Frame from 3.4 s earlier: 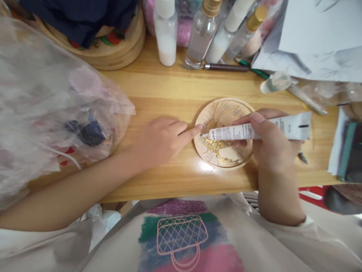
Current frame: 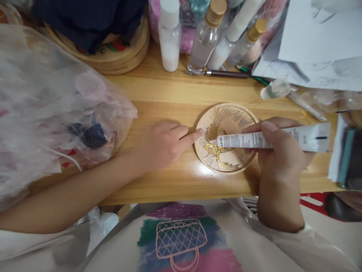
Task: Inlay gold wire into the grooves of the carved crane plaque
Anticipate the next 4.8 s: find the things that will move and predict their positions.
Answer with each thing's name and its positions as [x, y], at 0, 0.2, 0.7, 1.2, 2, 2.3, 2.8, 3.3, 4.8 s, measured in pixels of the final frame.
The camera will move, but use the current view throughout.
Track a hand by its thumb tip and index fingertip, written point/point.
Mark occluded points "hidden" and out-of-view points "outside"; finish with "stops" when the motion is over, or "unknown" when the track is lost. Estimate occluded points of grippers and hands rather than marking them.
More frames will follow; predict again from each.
white glue tube: [271, 139] [269, 140] [268, 139] [268, 139] [268, 140] [268, 140] [265, 139] [283, 127] hidden
right hand: [260, 123]/[255, 134] [256, 124]/[251, 133] [254, 124]/[247, 133] [254, 125]/[247, 132] [255, 125]/[247, 131] [253, 125]/[247, 132] [252, 124]/[243, 132] [294, 106]/[270, 119] unknown

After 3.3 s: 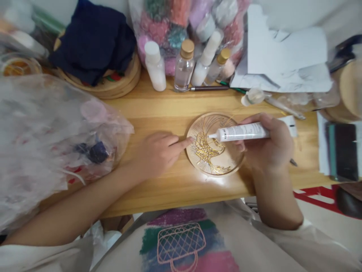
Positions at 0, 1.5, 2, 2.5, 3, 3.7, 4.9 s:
right hand: [259, 113]/[244, 125] [361, 167]/[342, 185] unknown

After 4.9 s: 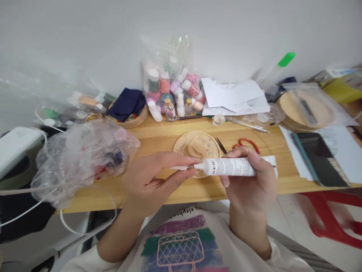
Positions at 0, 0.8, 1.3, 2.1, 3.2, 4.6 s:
white glue tube: [236, 167] [215, 156] [171, 126] [173, 129] stops
small white glue cap with pin: [179, 168] [176, 158] hidden hidden [146, 136] [146, 136]
dark tweezers: [222, 147] [222, 147] [222, 147] [224, 149] [206, 174] [193, 142]
left hand: [192, 169]/[195, 161] [194, 164]/[197, 148] [167, 131]/[166, 128] [166, 137]/[168, 130] [190, 182]/[195, 183] [211, 200]/[222, 188]
right hand: [246, 149]/[233, 159] [217, 142]/[207, 154] [200, 152]/[199, 149] [227, 153]/[222, 147] [193, 188]/[190, 174] [185, 146]/[184, 145]

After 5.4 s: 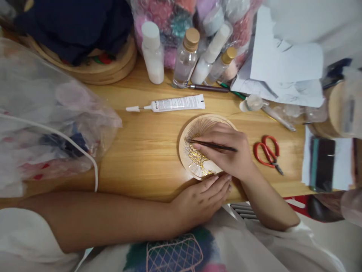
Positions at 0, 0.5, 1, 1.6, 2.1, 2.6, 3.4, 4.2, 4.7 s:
dark tweezers: [213, 145] [213, 145] [217, 154] [216, 155] [215, 156] [215, 156] [222, 154] [218, 158] [218, 158]
right hand: [194, 145]/[192, 146] [194, 145]/[193, 145] [197, 154]/[195, 153] [197, 156]/[195, 154] [197, 156]/[194, 154] [197, 156]/[194, 154] [202, 154]/[199, 154] [199, 159]/[198, 157] [199, 159]/[198, 157]

